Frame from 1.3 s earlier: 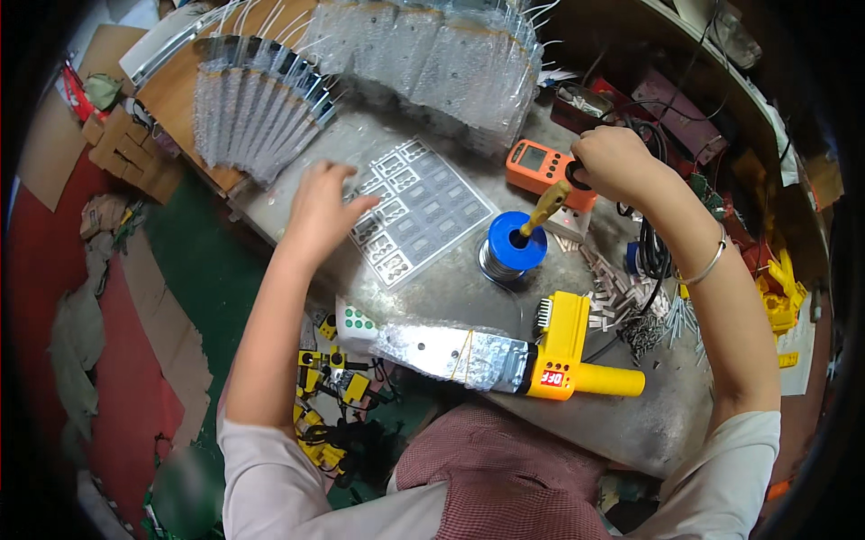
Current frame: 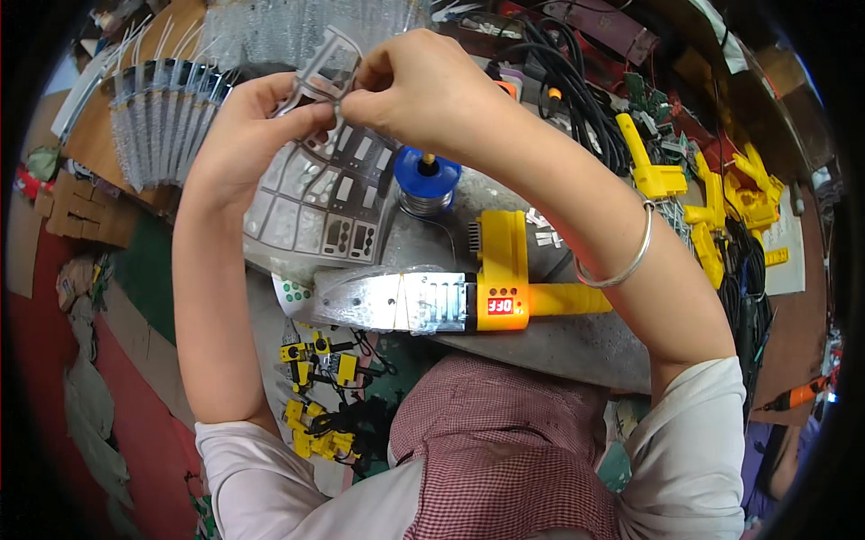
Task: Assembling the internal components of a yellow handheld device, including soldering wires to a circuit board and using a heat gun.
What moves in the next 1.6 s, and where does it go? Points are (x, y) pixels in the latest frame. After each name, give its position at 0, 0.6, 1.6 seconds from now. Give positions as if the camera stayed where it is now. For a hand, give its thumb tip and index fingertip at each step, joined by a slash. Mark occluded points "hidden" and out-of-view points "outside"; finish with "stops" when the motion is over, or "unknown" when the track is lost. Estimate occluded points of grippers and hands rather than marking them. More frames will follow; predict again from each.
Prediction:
sheet of grey panel stickers: (322, 169) (306, 187) (306, 187)
grey control panel sticker: hidden (438, 143) (519, 307)
left hand: (328, 111)/(337, 101) (369, 169)/(360, 95) (461, 332)/(467, 316)
right hand: (350, 106)/(373, 99) (477, 154)/(482, 172) (537, 303)/(536, 319)

